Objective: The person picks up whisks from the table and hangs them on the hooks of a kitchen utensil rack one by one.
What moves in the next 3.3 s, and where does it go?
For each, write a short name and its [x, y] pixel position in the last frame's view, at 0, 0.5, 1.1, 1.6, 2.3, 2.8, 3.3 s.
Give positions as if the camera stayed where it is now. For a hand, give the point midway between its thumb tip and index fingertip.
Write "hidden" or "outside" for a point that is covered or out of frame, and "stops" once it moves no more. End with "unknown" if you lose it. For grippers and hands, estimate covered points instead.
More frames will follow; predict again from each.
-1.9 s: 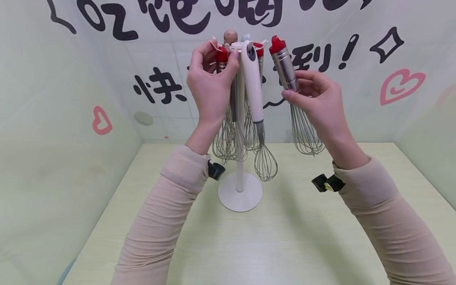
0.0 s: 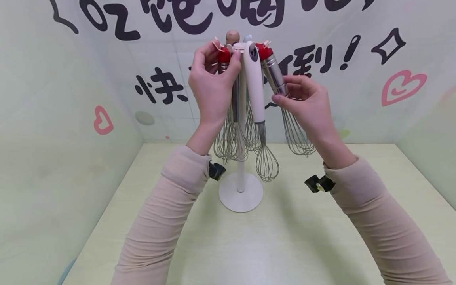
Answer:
steel whisk with red cap: [281, 91] [275, 93] [270, 95] [268, 96] [265, 96] stops
right hand: [270, 90] [264, 93] [260, 97] [259, 99] [259, 106] [264, 106] unknown

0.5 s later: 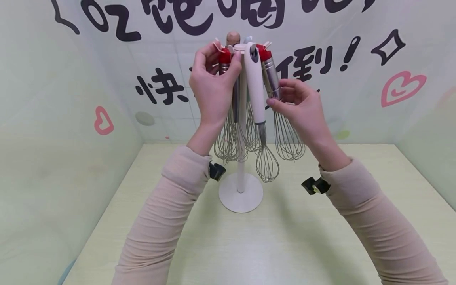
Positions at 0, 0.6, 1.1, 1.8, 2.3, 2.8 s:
steel whisk with red cap: [275, 93] [270, 96] [268, 97] [265, 97] stops
right hand: [265, 94] [260, 97] [260, 99] [260, 107] [264, 106] unknown

